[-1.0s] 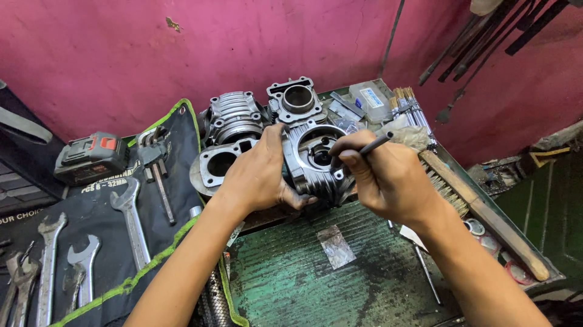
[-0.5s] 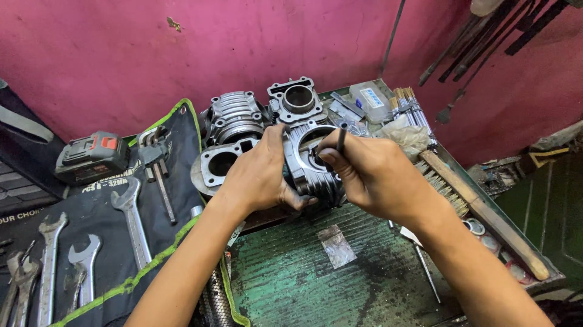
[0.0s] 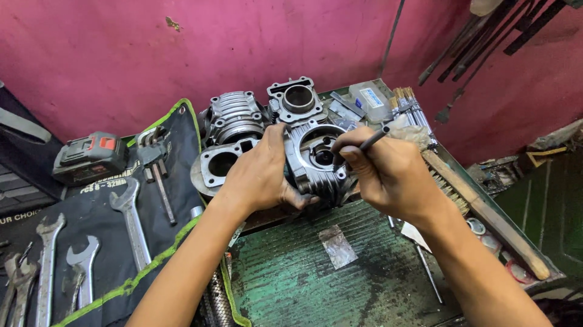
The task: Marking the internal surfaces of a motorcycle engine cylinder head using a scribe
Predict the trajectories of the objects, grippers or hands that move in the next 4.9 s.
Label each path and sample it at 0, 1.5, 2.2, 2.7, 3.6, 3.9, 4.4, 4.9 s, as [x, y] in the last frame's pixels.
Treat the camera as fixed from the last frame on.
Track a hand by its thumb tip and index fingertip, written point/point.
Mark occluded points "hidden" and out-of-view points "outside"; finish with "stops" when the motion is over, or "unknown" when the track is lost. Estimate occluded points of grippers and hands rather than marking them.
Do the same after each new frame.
gray metal scribe rod: [364, 146] [378, 134] [371, 144] [345, 131] [367, 151] [376, 154] [389, 147] [408, 123]
right hand: [343, 149]/[331, 146] [354, 139]/[339, 141] [350, 149]/[337, 144] [333, 145]/[328, 149] [353, 153]/[340, 150] [356, 157]/[342, 157] [369, 147]/[357, 151] [386, 119]/[374, 140]

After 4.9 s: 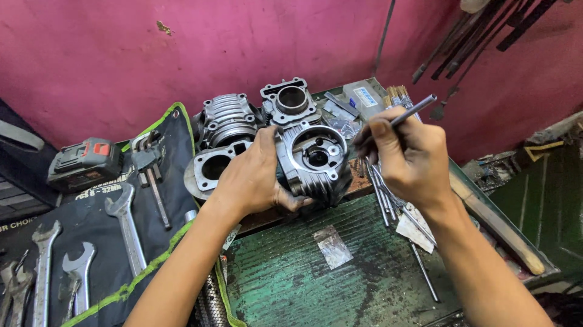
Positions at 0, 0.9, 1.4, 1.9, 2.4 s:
gray metal scribe rod: [395, 122] [424, 132] [418, 139] [406, 140] [451, 156]
left hand: [304, 215]/[278, 129] [322, 223]/[326, 159] [327, 188]/[332, 163] [320, 196]/[339, 164] [304, 217]/[311, 153]
right hand: [373, 118]/[362, 139] [403, 119]/[383, 133] [402, 126]/[387, 137] [389, 131]/[379, 140] [433, 148]/[412, 139]

